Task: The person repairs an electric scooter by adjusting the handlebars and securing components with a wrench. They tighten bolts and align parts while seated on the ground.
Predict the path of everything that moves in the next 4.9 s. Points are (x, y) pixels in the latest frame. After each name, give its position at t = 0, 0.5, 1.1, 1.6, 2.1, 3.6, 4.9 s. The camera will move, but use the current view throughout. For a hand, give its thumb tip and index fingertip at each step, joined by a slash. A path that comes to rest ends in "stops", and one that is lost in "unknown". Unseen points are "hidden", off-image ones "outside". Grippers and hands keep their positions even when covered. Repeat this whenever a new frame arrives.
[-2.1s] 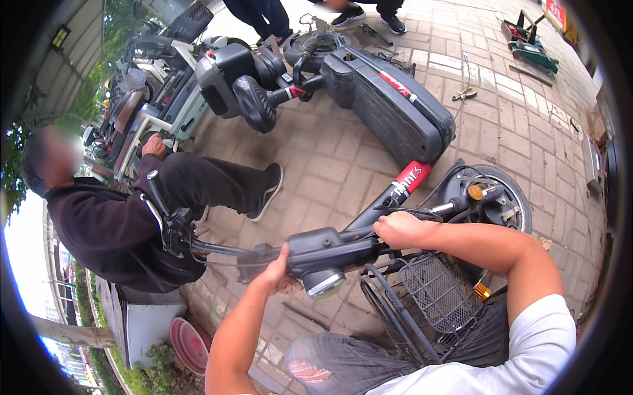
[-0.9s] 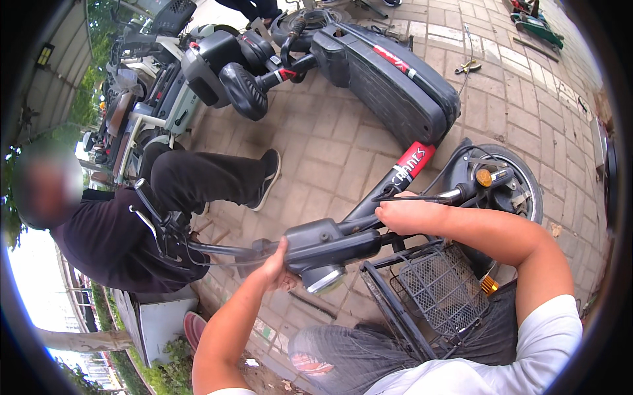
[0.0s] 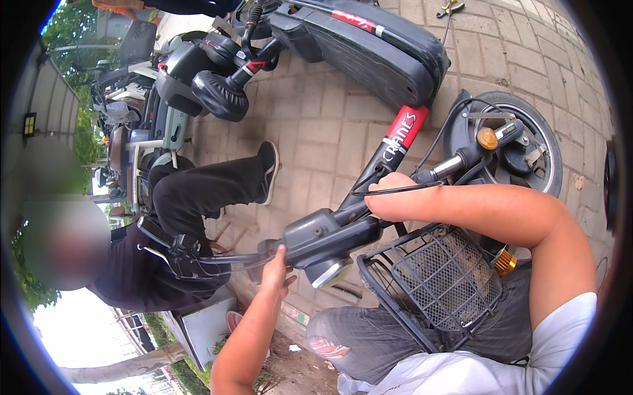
black electric scooter's handlebar and steering assembly: (321, 240) (319, 238) (316, 243) (317, 239) (328, 226) (247, 249) (282, 244)
black brake cable: (401, 189) (404, 191) (397, 202) (341, 194) (376, 193) (376, 193) hidden
left hand: (282, 245)/(289, 252) (276, 242)/(297, 254) (275, 246)/(299, 257) (274, 247)/(290, 246) (276, 242)/(270, 232) (427, 383)/(435, 346) (343, 256)/(352, 253)
right hand: (384, 208)/(386, 205) (382, 210)/(383, 206) (381, 216)/(382, 212) (359, 222)/(359, 220) (595, 162)/(589, 165) (278, 358)/(299, 344) (269, 241)/(257, 244)

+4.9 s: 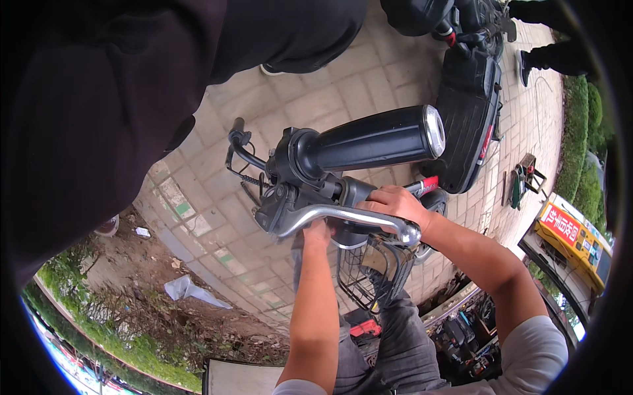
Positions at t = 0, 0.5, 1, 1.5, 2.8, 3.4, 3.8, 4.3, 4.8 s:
left hand: (320, 204)/(320, 202) (317, 206)/(314, 200) (315, 205)/(306, 202) (317, 220)/(314, 216) (323, 232)/(318, 217) (312, 211)/(310, 201) (314, 210)/(309, 200) (312, 209)/(309, 198) (326, 211)/(319, 199)
right hand: (376, 215)/(363, 207) (365, 202)/(365, 196) (383, 201)/(383, 196) (391, 205)/(394, 198) (399, 225)/(402, 221) (402, 228)/(402, 224) (405, 229)/(406, 227) (414, 228)/(415, 227) (394, 223)/(399, 221)

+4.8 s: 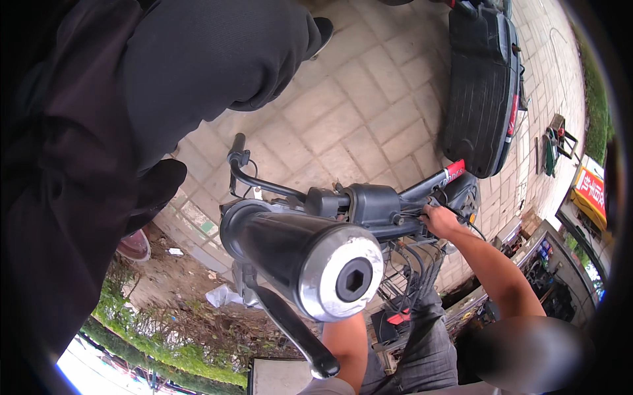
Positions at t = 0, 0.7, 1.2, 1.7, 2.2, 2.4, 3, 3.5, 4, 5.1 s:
black electric scooter's handlebar and steering assembly: (373, 209) (375, 224) (371, 236) (372, 233) (368, 239) (369, 245) (368, 239) (364, 223) (369, 218) (359, 226)
black brake cable: (461, 217) (474, 224) (480, 231) (477, 225) (478, 225) (478, 227) (467, 239) (461, 235) (460, 229) (446, 216)
left hand: (342, 219)/(335, 205) (340, 217)/(338, 210) (333, 215)/(337, 211) (330, 215)/(336, 216) (336, 217)/(331, 209) (338, 215)/(334, 207) (327, 225)/(323, 220) (351, 233)/(344, 223) (353, 230)/(349, 225) (346, 231)/(343, 222)
right hand: (421, 218)/(426, 215) (416, 212)/(420, 207) (426, 218)/(429, 211) (430, 217)/(433, 212) (427, 216)/(430, 211) (426, 217)/(430, 212) (428, 244)/(423, 244) (368, 215)/(370, 215) (378, 231)/(382, 229) (353, 222)/(357, 213)

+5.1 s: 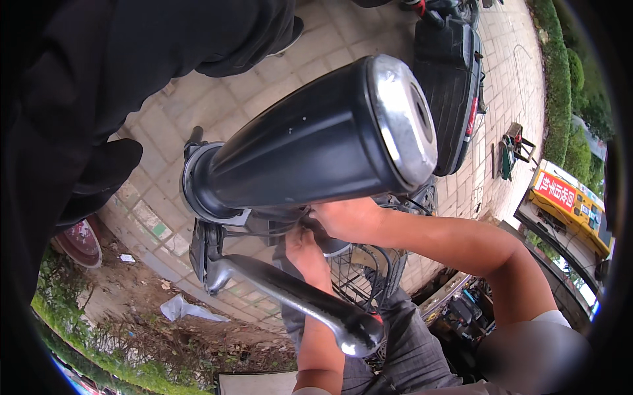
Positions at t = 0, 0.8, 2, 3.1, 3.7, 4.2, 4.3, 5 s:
black electric scooter's handlebar and steering assembly: (321, 222) (327, 229) (324, 224) (324, 232) (327, 233) (318, 212) (316, 208) (328, 222)
right hand: (316, 215)/(320, 206) (314, 206)/(318, 202) (321, 217)/(322, 209) (326, 218)/(325, 215) (314, 212)/(312, 208) (321, 231)/(319, 226) (322, 233)/(321, 224) (325, 208)/(328, 202)

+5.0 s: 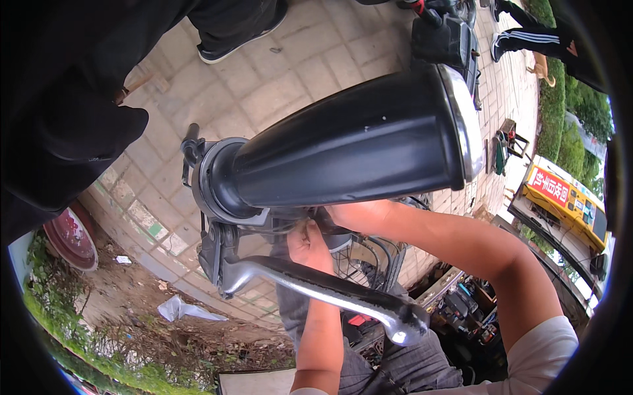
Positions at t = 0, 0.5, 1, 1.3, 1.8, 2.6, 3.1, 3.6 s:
black electric scooter's handlebar and steering assembly: (326, 219) (323, 231) (313, 213) (314, 214) (325, 214) (325, 221) (329, 228) (338, 210)
black brake cable: (415, 202) (416, 203) (416, 204) (424, 212) (435, 223) hidden hidden (429, 205)
left hand: (310, 223)/(307, 220) (298, 225)/(299, 227) (317, 221)/(314, 219) (313, 222)/(309, 218) (312, 227)/(308, 222) (317, 235)/(313, 230) stops
right hand: (325, 205)/(327, 199) (311, 217)/(311, 209) (319, 225)/(320, 219) (315, 233)/(310, 223) (380, 227)/(383, 214) (392, 220)/(393, 212) (386, 215)/(386, 203) (386, 209)/(390, 206)

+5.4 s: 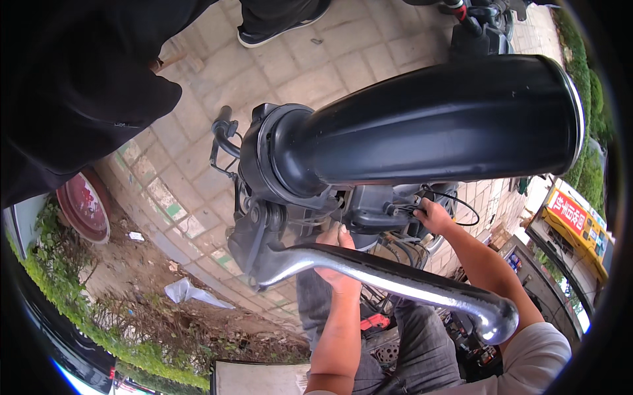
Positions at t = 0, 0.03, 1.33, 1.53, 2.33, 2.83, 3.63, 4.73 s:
black electric scooter's handlebar and steering assembly: (368, 207) (369, 207) (366, 193) (368, 192) (361, 190) (354, 203) (358, 187) (356, 187)
black brake cable: (460, 201) (462, 200) (472, 188) (463, 204) (468, 192) (470, 191) (475, 190) (468, 220)
left hand: (339, 230)/(337, 225) (339, 230)/(336, 225) (374, 224)/(368, 223) (374, 224)/(369, 222) (386, 196)/(380, 198) (380, 192)/(375, 190) (377, 194)/(373, 188) (379, 197)/(374, 201)
right hand: (416, 213)/(421, 210) (416, 213)/(422, 210) (419, 210)/(426, 207) (414, 209)/(421, 207) (416, 210)/(425, 209) (411, 210)/(416, 205) (415, 214)/(422, 210) (408, 202)/(415, 199)

